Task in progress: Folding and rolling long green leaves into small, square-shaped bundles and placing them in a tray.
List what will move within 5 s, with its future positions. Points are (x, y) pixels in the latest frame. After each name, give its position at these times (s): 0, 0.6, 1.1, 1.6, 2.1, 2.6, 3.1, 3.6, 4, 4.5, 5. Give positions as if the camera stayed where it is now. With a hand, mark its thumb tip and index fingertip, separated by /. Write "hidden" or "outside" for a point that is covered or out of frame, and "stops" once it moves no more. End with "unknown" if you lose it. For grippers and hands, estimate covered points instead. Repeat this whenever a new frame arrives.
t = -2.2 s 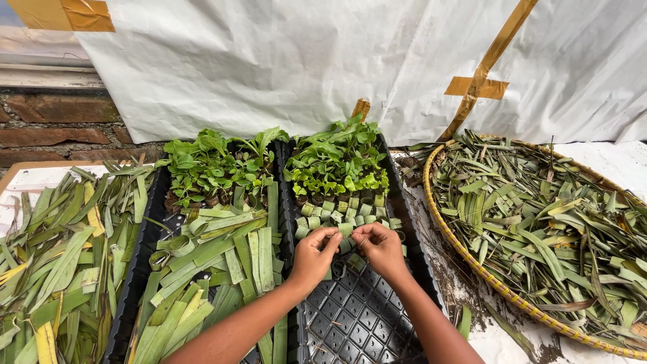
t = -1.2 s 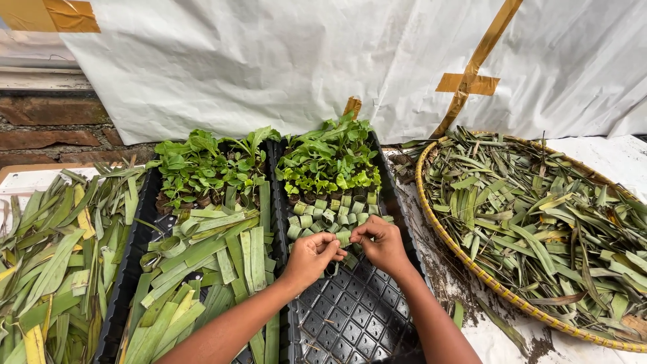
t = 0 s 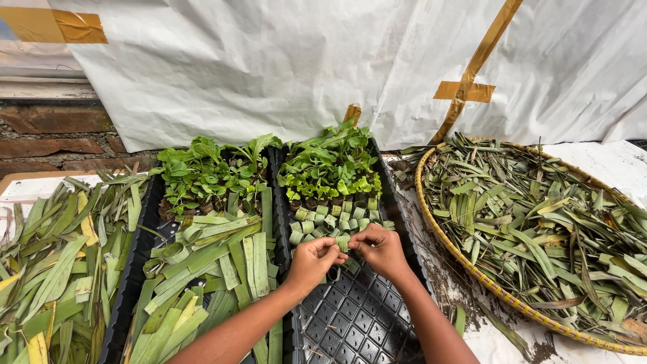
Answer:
right hand: (348, 243)/(349, 240) (352, 239)/(349, 235) (350, 242)/(352, 231) (350, 239)/(351, 229) (349, 244)/(352, 228) (350, 242)/(352, 228) (349, 243)/(353, 225) (349, 245)/(347, 229) (348, 246)/(349, 228) (343, 249)/(354, 225) (343, 250)/(364, 230)

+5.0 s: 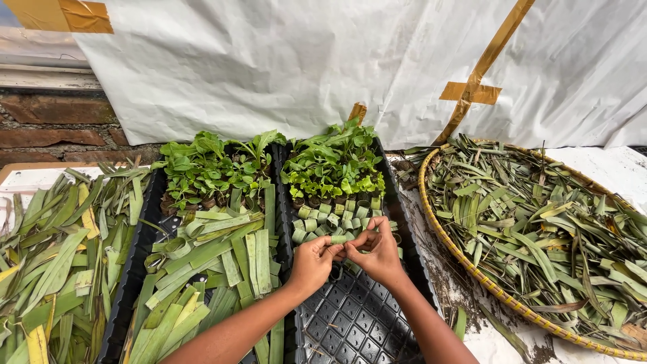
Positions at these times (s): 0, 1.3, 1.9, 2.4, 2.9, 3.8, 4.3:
left hand: (342, 245)/(347, 244) (333, 238)/(338, 237) (336, 240)/(340, 238) (339, 242)/(344, 241) (335, 236)/(339, 227) (334, 236)/(329, 242) (334, 237)/(336, 234)
right hand: (346, 248)/(367, 229) (344, 236)/(357, 234) (345, 240)/(356, 232) (348, 240)/(346, 229) (350, 233)/(346, 229) (361, 249)/(357, 255) (359, 248)/(353, 243)

